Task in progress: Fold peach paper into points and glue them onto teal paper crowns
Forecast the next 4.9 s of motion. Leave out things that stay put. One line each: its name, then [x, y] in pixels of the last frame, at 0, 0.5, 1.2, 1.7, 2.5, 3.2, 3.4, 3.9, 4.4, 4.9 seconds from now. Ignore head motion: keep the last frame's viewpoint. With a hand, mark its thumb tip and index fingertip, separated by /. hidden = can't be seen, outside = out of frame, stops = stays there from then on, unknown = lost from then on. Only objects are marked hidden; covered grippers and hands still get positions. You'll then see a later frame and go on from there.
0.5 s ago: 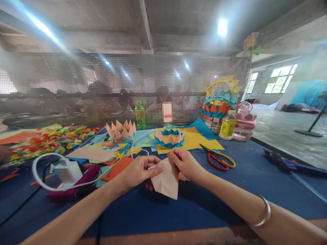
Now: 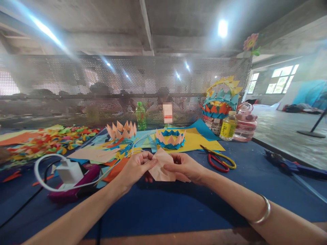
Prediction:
peach paper square: [162, 167] [163, 168] [159, 165] [160, 163] [166, 158] [158, 149] [160, 149] [161, 153] [160, 155] [160, 156]
left hand: [162, 160]/[155, 163] [164, 166]/[158, 167] [156, 158]/[149, 163] [154, 157]/[147, 164] [155, 167]/[159, 151] [153, 154]/[158, 154] [154, 155]/[159, 154] [154, 153]/[151, 159] [154, 155]/[151, 155] [155, 155]/[150, 149]
right hand: [162, 166]/[166, 166] [164, 161]/[175, 159] [163, 163]/[170, 166] [167, 159]/[174, 166] [172, 149]/[180, 159] [170, 156]/[167, 146] [168, 152]/[169, 155] [169, 150]/[177, 156] [167, 152]/[176, 157] [168, 151]/[173, 148]

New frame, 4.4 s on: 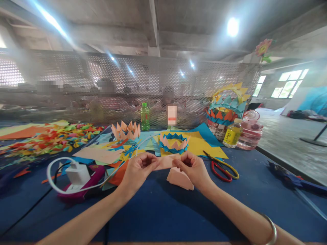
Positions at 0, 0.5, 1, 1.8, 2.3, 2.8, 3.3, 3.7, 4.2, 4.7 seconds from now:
peach paper square: [166, 162] [166, 163] [164, 166] [164, 169] [165, 173] [166, 169] [166, 171] stops
left hand: [160, 162]/[157, 161] [161, 162]/[156, 155] [163, 166]/[160, 158] [166, 165]/[162, 176] [168, 170]/[169, 174] [166, 163]/[163, 172] [171, 176]/[163, 185] [170, 176]/[162, 185] stops
right hand: [173, 160]/[181, 165] [174, 159]/[179, 155] [172, 162]/[176, 168] [172, 162]/[176, 170] [169, 168]/[172, 173] [171, 165]/[174, 169] [172, 166]/[174, 171] [167, 175]/[170, 170] [167, 177]/[168, 167] [167, 179]/[168, 168]

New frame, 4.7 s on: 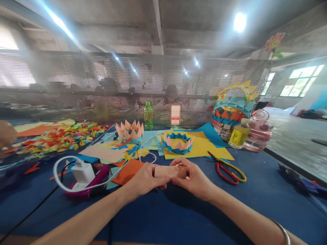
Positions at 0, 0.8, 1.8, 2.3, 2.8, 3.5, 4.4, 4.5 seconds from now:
peach paper square: [170, 172] [173, 168] [174, 166] [176, 163] [176, 165] [170, 168] [167, 166] [167, 165]
left hand: [171, 179]/[167, 185] [170, 174]/[164, 178] [170, 171]/[159, 175] [168, 169]/[160, 173] [170, 174]/[167, 172] [171, 177]/[165, 180] [167, 174]/[162, 176] [167, 174]/[160, 176]
right hand: [170, 180]/[171, 169] [174, 174]/[176, 164] [176, 172]/[178, 162] [177, 170]/[179, 160] [176, 171]/[178, 161] [173, 176]/[174, 165] [179, 171]/[180, 159] [179, 171]/[180, 159]

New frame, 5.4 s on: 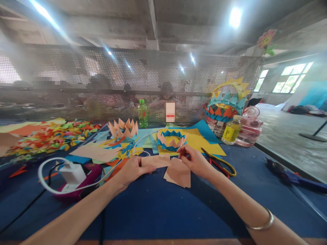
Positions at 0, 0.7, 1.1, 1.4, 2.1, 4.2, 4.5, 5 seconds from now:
peach paper square: hidden [161, 166] [164, 159] [164, 163] [162, 166] [163, 172] stops
right hand: [180, 158]/[177, 154] [169, 163]/[174, 169] [173, 159]/[176, 163] [173, 160]/[174, 162] [166, 175]/[163, 179] [168, 178]/[170, 180] [167, 178]/[170, 180] [171, 177]/[168, 173]

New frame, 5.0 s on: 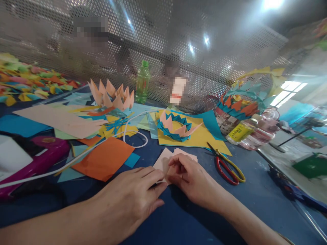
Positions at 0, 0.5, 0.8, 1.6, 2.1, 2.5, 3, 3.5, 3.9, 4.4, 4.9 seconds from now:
peach paper square: [165, 165] [166, 166] [167, 166] [166, 174] [168, 173] [168, 174] [167, 173] stops
left hand: [159, 196]/[165, 191] [161, 193]/[167, 191] [154, 186]/[166, 187] [161, 183]/[162, 194] [162, 181]/[163, 189] [161, 179]/[162, 188] [162, 181]/[162, 188] [162, 181]/[162, 190] [160, 178]/[162, 176] [144, 201]/[164, 201] [143, 211]/[172, 200]
right hand: [174, 176]/[171, 169] [183, 177]/[171, 169] [182, 175]/[171, 178] [181, 180]/[172, 195] [185, 192]/[171, 209] [186, 193]/[171, 209] [186, 193]/[173, 210] [186, 194]/[167, 206] [185, 195]/[168, 208] [186, 193]/[173, 210] [173, 180]/[173, 181]

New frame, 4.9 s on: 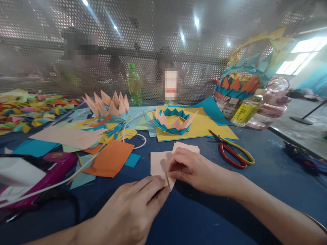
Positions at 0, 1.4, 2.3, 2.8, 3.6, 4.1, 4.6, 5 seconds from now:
left hand: [146, 205]/[173, 192] [169, 198]/[174, 196] [166, 199]/[173, 196] [167, 199]/[175, 193] [164, 202]/[169, 200] [164, 199]/[169, 197] [163, 195]/[167, 197] [166, 197]/[166, 191]
right hand: [173, 173]/[173, 174] [172, 172]/[176, 175] [180, 168]/[176, 168] [181, 168]/[176, 169] [181, 166]/[176, 168] [176, 153]/[170, 147] [169, 157]/[168, 149] [178, 158]/[169, 145]

